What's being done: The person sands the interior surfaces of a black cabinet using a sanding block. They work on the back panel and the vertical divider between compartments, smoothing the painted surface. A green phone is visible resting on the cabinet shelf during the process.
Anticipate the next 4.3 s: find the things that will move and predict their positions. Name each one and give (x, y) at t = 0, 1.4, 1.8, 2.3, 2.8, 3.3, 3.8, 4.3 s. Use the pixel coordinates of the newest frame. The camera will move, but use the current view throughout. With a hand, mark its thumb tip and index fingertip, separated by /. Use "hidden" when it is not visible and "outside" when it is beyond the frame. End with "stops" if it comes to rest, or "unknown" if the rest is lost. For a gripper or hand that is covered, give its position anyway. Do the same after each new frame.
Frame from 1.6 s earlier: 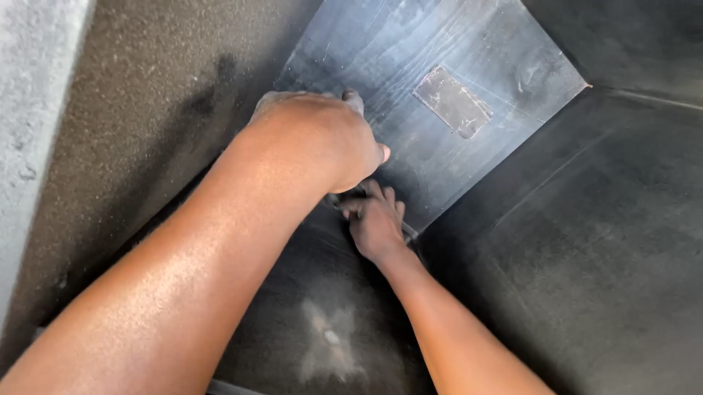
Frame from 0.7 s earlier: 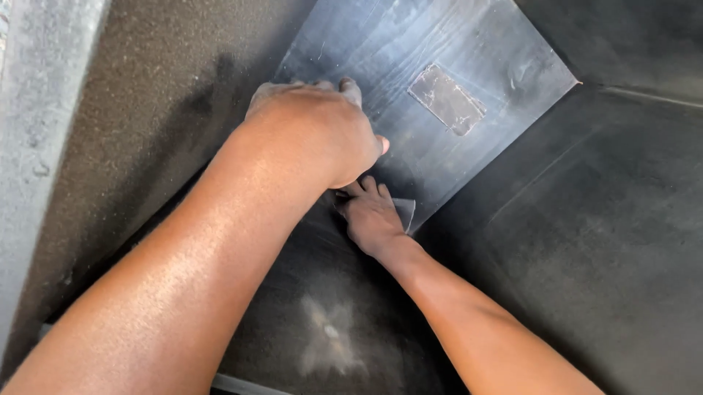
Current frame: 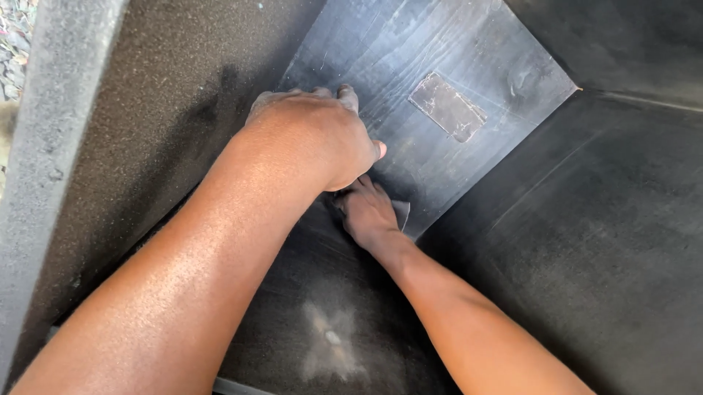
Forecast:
dark square sandpaper sheet: (399, 213) (347, 202) (349, 211) (356, 226) (371, 234) (378, 232) (410, 267) (430, 181)
left hand: (376, 129)/(344, 91) (318, 155)/(334, 110) (326, 150)/(328, 113) (309, 158)/(324, 137) (319, 144)/(323, 146) (324, 131)/(313, 141) (292, 200)/(279, 179) (380, 225)/(344, 192)
right hand: (346, 214)/(338, 212) (354, 215)/(345, 215) (354, 215)/(345, 222) (339, 205)/(347, 201) (364, 219)/(380, 220) (359, 218)/(378, 219) (368, 236)/(383, 226) (427, 163)/(420, 159)

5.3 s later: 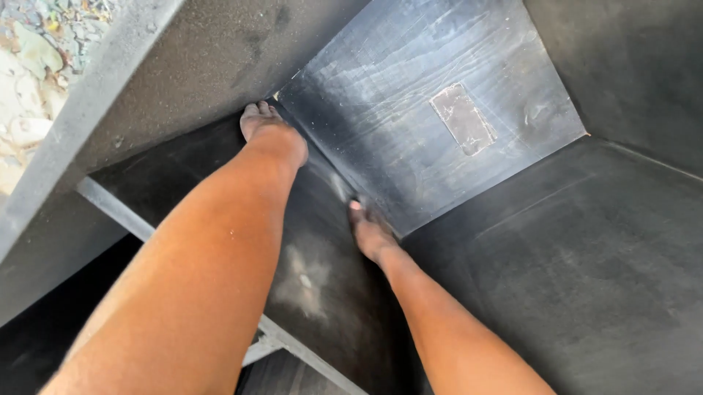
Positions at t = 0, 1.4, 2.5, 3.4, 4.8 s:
dark square sandpaper sheet: (358, 214) hidden (426, 267) (352, 66) (352, 66)
narrow worn folded sandpaper: (462, 118) (462, 118) (462, 118) (441, 201) (458, 300)
left hand: (284, 146)/(282, 125) (68, 219)/(156, 176) outside (418, 278)/(409, 267) (353, 369)/(363, 329)
right hand: (354, 198)/(369, 209) (166, 148)/(210, 147) (403, 280)/(403, 276) (419, 218)/(420, 193) (442, 318)/(421, 294)

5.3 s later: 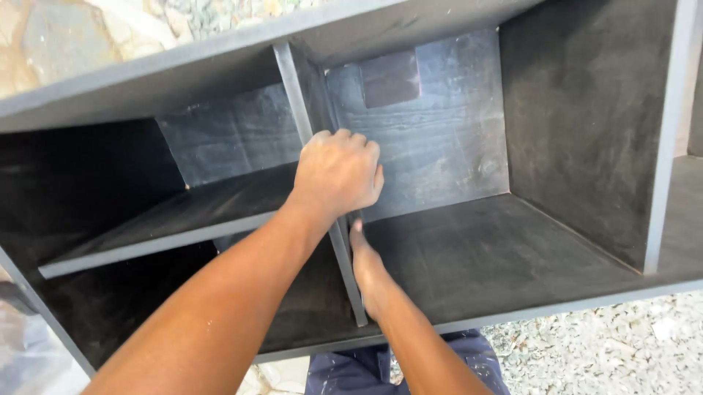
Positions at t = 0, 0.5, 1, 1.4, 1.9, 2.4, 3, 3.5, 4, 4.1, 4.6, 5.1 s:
narrow worn folded sandpaper: (351, 241) (352, 232) (351, 232) (350, 231) (353, 262) (593, 356) outside outside (490, 246) (469, 230) (442, 204) (466, 188)
green smartphone: hidden hidden hidden hidden hidden outside outside outside (613, 183) (533, 152) (489, 117) (507, 103)
left hand: (374, 169)/(361, 170) (377, 160)/(361, 164) (389, 152)/(366, 160) (382, 143)/(363, 159) (384, 146)/(360, 163) (588, 349)/(583, 332) outside/(624, 391) outside (501, 254)/(484, 232) (477, 234)/(464, 216) (443, 204)/(438, 199) (465, 188)/(466, 185)
right hand: (358, 219)/(357, 247) (356, 225)/(365, 249) (354, 194)/(348, 218) (347, 205)/(340, 232) (336, 287)/(355, 238) (608, 368)/(593, 356) outside outside (604, 196)/(587, 194) (533, 161)/(528, 165) (499, 123)/(496, 115) (519, 113)/(513, 95)

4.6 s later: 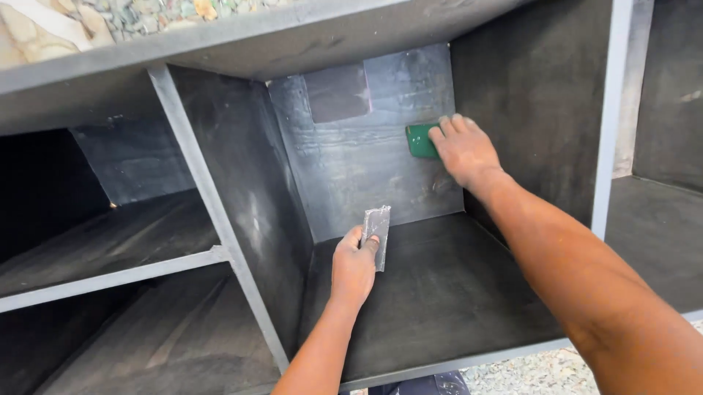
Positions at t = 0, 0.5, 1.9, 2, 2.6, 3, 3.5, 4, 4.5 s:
narrow worn folded sandpaper: (376, 236) (403, 217) (311, 242) (277, 227) (263, 220) (257, 222) (244, 159) (232, 103) (242, 131)
green smartphone: (431, 140) (449, 126) (454, 129) stops
left hand: (375, 239)/(373, 230) (401, 220)/(403, 213) (293, 188)/(286, 193) (279, 156)/(268, 155) (286, 150)/(262, 144) (283, 153)/(262, 149) (282, 163)/(247, 162) (250, 233)/(277, 169) (236, 237)/(271, 168)
right hand: (442, 146)/(439, 137) (462, 136)/(456, 117) (301, 233)/(296, 211) (261, 223)/(262, 200) (254, 217)/(264, 221) (254, 200)/(264, 198) (227, 191)/(241, 180) (233, 153)/(246, 156) (271, 152)/(271, 151)

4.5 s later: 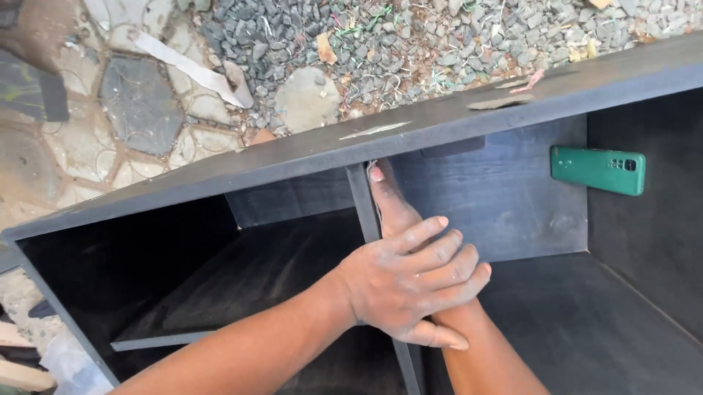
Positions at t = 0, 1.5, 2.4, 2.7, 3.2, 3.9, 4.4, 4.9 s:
narrow worn folded sandpaper: (371, 176) (376, 166) (392, 215) (398, 196) (399, 207) (417, 231) (388, 216) (396, 195)
left hand: (466, 350)/(484, 270) (448, 279)/(433, 269) (362, 191)/(390, 188) (349, 198)/(375, 196) (346, 193)/(378, 181) (343, 200)/(383, 204) (349, 200)/(386, 203) (348, 202)/(379, 200)
right hand: (402, 199)/(395, 193) (388, 159)/(369, 152) (375, 264)/(385, 226) (395, 212)/(389, 203) (384, 166)/(372, 169) (393, 229)/(397, 209) (386, 233)/(375, 195) (388, 210)/(373, 224)

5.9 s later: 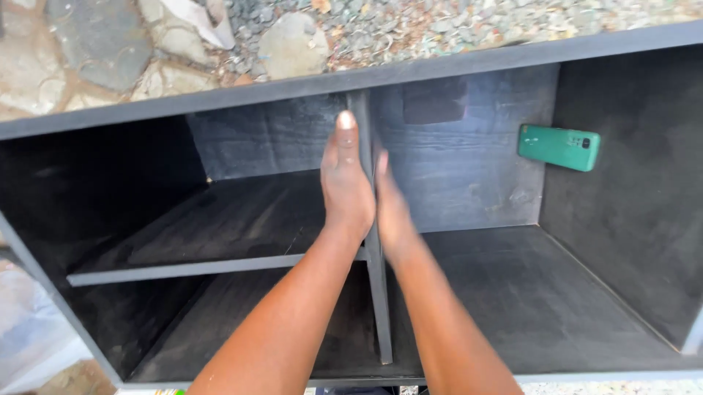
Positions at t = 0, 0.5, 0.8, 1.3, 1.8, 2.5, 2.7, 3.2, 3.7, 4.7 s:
narrow worn folded sandpaper: (378, 159) (384, 265) (383, 234) (390, 298) (400, 349) (373, 211) (392, 277) (409, 328) (410, 333) (388, 138)
left hand: (344, 120)/(358, 125) (339, 123)/(351, 127) (353, 118)/(368, 123) (360, 141)/(372, 165) (405, 269)/(412, 282) (434, 262)/(416, 250) (438, 259)/(419, 247) (447, 240)/(424, 250) (382, 309)/(365, 286) (344, 166)/(343, 143)
right hand: (388, 160)/(381, 173) (386, 252)/(384, 238) (383, 222)/(378, 214) (400, 270)/(382, 274) (415, 315)/(397, 293) (377, 197)/(375, 211) (382, 260)/(375, 255) (405, 343)/(400, 301) (408, 361)/(388, 328) (391, 119)/(382, 108)

